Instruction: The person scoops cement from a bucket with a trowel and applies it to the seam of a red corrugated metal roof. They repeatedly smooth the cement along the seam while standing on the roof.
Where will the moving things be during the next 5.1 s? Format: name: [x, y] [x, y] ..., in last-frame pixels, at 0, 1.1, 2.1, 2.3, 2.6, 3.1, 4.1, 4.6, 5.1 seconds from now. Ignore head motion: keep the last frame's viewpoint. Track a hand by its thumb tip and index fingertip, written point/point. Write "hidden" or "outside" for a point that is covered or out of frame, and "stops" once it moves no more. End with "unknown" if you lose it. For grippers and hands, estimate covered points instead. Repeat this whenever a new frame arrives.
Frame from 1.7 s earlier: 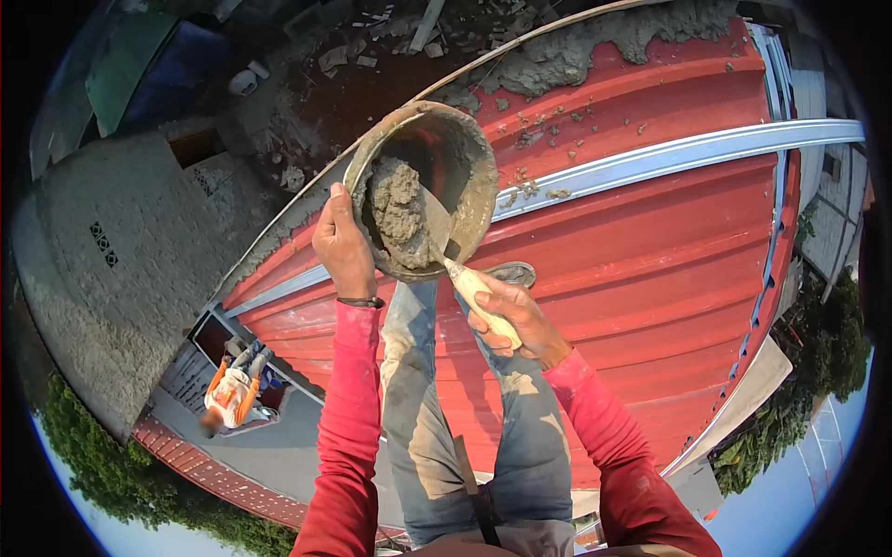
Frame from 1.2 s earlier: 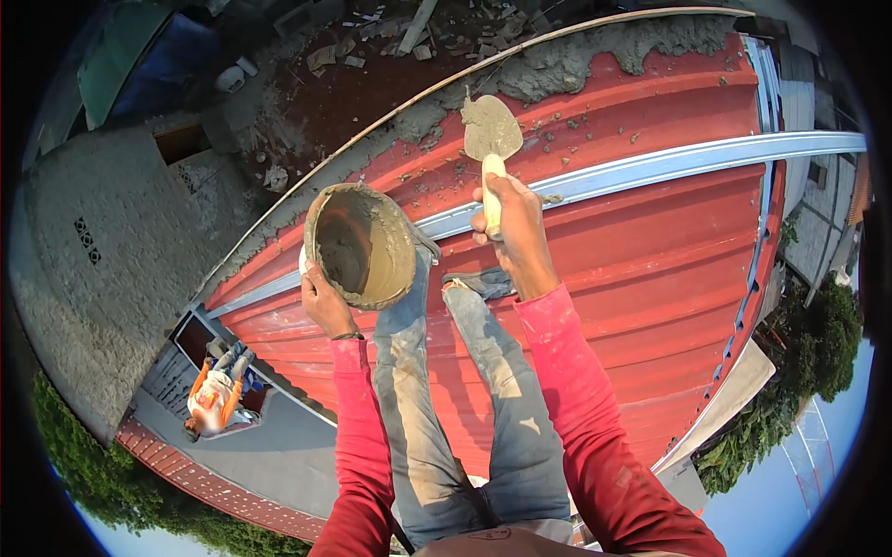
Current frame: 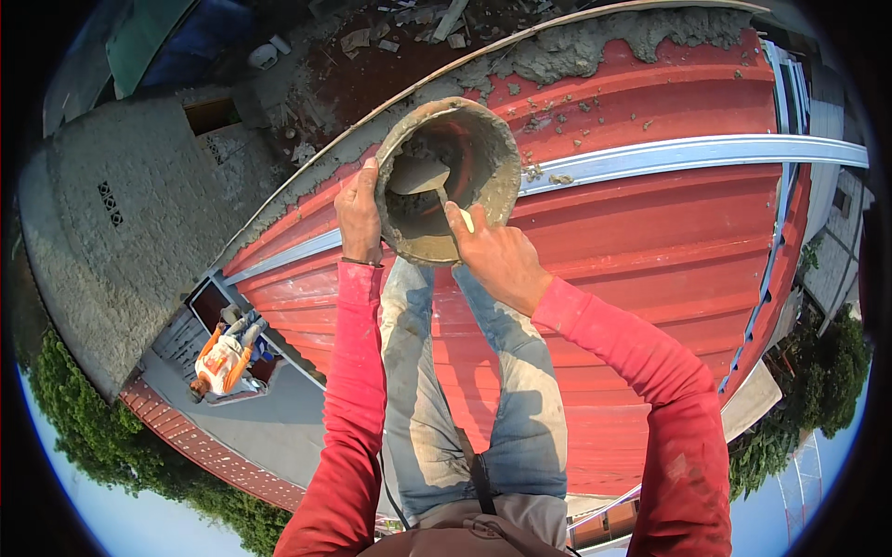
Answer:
metal trowel with cream handle: [426, 180] [412, 223] [434, 117] [417, 122] [413, 145] [502, 112] [619, 64] [595, 62] [596, 65]
cement-stained white bucket: [446, 181] [426, 187] [343, 310] [343, 316] [347, 313] [347, 308] [340, 305] [339, 298] [339, 291]
left hand: [367, 166]/[380, 161] [293, 193]/[326, 187] [319, 350]/[333, 345] [320, 356]/[333, 352] [326, 352]/[339, 349] [321, 346]/[336, 344] [314, 342]/[328, 340] [311, 332]/[324, 331] [308, 321]/[327, 325]
right hand: [478, 247]/[457, 206] [468, 278]/[447, 275] [423, 144]/[425, 151] [400, 150]/[407, 155] [404, 178]/[418, 176] [533, 131]/[549, 126] [631, 94]/[648, 106] [618, 97]/[640, 100] [623, 93]/[643, 97]

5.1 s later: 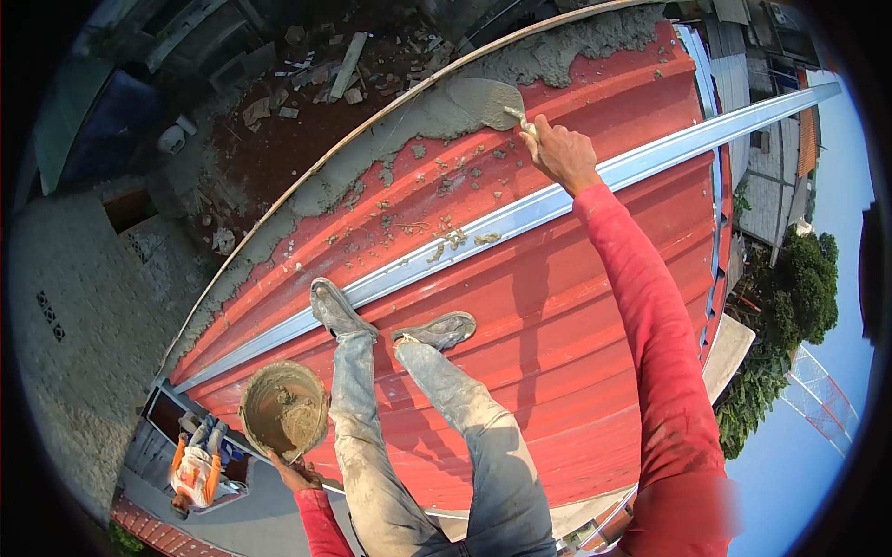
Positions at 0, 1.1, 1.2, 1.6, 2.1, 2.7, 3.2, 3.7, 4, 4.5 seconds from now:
metal trowel with cream handle: [495, 106] [511, 79] [544, 85] [513, 73] [496, 106] [646, 34] [549, 72] [584, 43] [443, 115] [433, 148]
cement-stained white bucket: [284, 411] [258, 412] [260, 415] [267, 419] [254, 409] [266, 428] [263, 432] [273, 432] [283, 434] [282, 435]
left hand: [265, 450]/[284, 446] [242, 459]/[254, 450] [242, 458]/[253, 449] [246, 462]/[262, 454] [237, 458]/[253, 452] [244, 463]/[257, 457] [242, 465]/[256, 461] [257, 473]/[271, 467] [262, 480]/[275, 472] [277, 479]/[294, 473]
right hand: [529, 130]/[551, 128] [471, 90]/[478, 100] [498, 87]/[505, 97] [501, 87]/[486, 102] [524, 133]/[540, 131] [648, 47]/[636, 53] [548, 94]/[544, 109] [568, 60]/[571, 71] [420, 157]/[435, 153] [441, 198]/[451, 188]

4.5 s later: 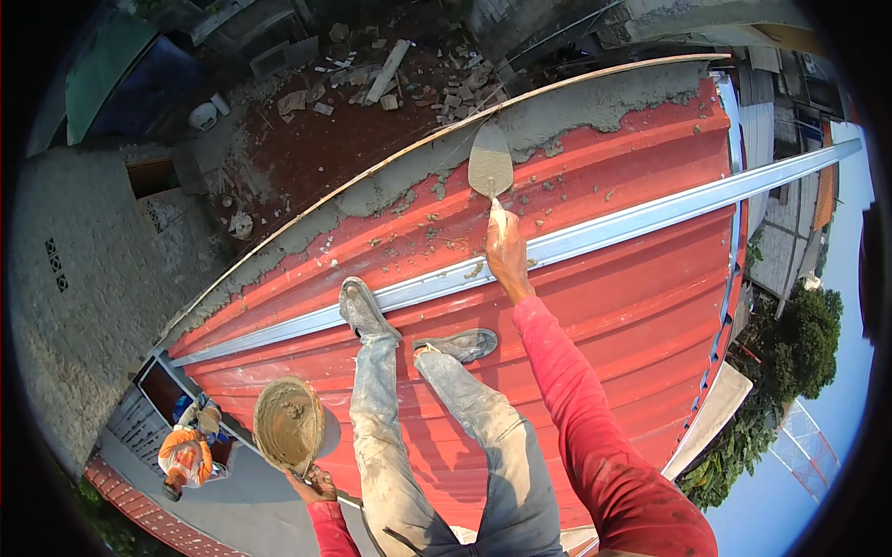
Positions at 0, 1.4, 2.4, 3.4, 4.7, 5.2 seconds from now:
metal trowel with cream handle: [491, 170] [445, 292] [429, 252] [474, 223] [380, 192] [292, 239]
cement-stained white bucket: [293, 425] [329, 393] [277, 457] stops
left hand: [279, 467]/[297, 463] [325, 428]/[343, 414] [415, 498]/[430, 481] [324, 425]/[326, 414] [413, 353]/[414, 378] [415, 342]/[412, 365]
right hand: [492, 219]/[501, 211] [490, 318]/[497, 310] [471, 266]/[473, 252] [507, 272]/[508, 255] [444, 235]/[440, 216] [339, 248]/[329, 234]

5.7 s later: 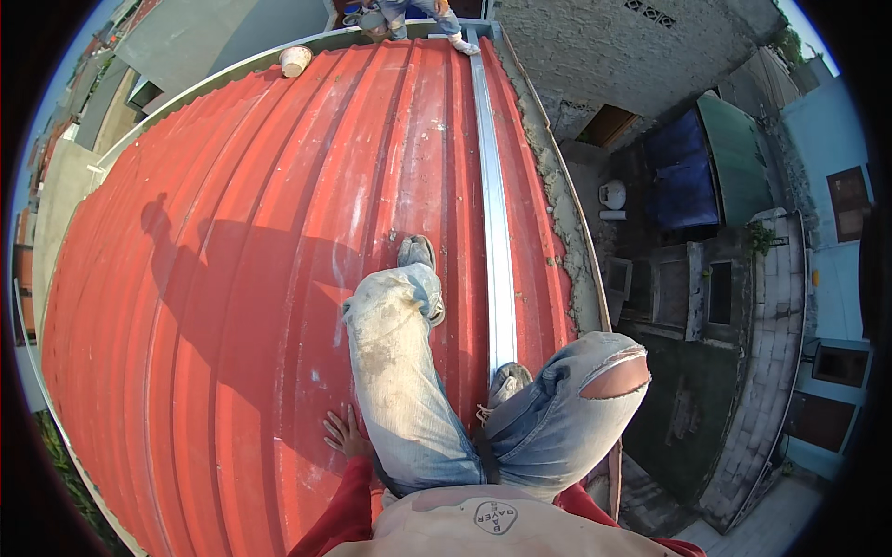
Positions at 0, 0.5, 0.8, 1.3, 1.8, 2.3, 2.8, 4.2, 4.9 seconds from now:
metal trowel with cream handle: [589, 386] [590, 374] [591, 366] [537, 167] [568, 247] [534, 308] [569, 344] [539, 346] outside
cement-stained bucket with wire handle: [372, 24] [372, 24] [372, 24] [372, 24] [412, 19] [372, 30] [396, 141] [475, 142] [509, 151]
left hand: [370, 426]/[346, 404] [374, 410]/[344, 395] [367, 358]/[349, 343] [347, 173]/[352, 161] outside outside [468, 61]/[454, 59] [574, 173]/[565, 144] [611, 240]/[614, 209]
right hand: [558, 453]/[571, 452] [567, 371]/[577, 373] [576, 347]/[585, 351] [538, 200]/[547, 201] [559, 277]/[567, 272] [522, 335]/[533, 332] [536, 354]/[544, 358] [495, 354]/[505, 366] [496, 545]/outside

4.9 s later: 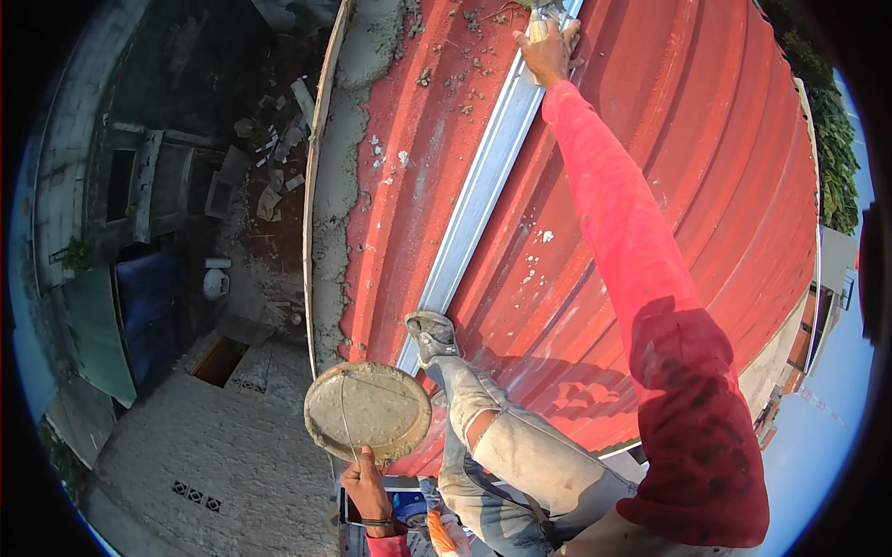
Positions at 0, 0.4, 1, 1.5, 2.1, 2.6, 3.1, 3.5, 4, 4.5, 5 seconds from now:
metal trowel with cream handle: [538, 14] outside outside [486, 16] [543, 44] [726, 74] [717, 76] [711, 79] [734, 95] [717, 54] [705, 6]
cement-stained bucket with wire handle: [368, 412] [342, 358] [329, 284] [368, 178] [575, 2] outside outside outside outside [683, 2] [672, 2]
left hand: [362, 447]/[372, 479] [330, 407]/[338, 449] [280, 336]/[291, 407] [274, 197]/[263, 334] [646, 7]/[674, 17] [754, 10]/outside [761, 11]/outside outside outside outside outside
right hand: [517, 29]/[549, 19] [515, 47]/[539, 31] [500, 59]/[524, 43] [501, 69]/[519, 55] [566, 84]/[574, 78] [725, 82]/[711, 83] [704, 66]/[683, 62] [701, 65]/[678, 68] [724, 87]/[710, 101] [714, 60]/[706, 72] [718, 22]/[718, 27]

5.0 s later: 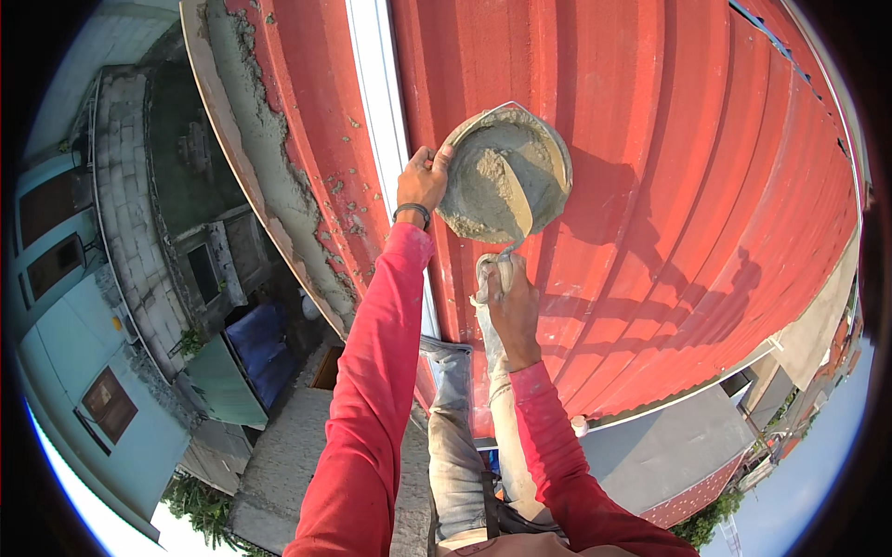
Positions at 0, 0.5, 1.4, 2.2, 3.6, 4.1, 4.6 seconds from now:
metal trowel with cream handle: [513, 209] [500, 211] [341, 73] outside [307, 98] [546, 191] [522, 208]
cement-stained bucket with wire handle: [503, 174] [512, 173] [528, 160] [479, 199] [501, 167] stops
left hand: [450, 142]/[436, 165] [447, 145]/[433, 170] [468, 172]/[456, 164] [481, 169]/[469, 162] [468, 168]/[456, 179] [461, 156]/[450, 171] [458, 156]/[447, 173]
right hand: [499, 268]/[511, 255] [482, 251]/[486, 248] [367, 119]/[371, 131] [231, 23]/[249, 18] [322, 156]/[336, 155] [529, 237]/[539, 231] [531, 257]/[534, 266]

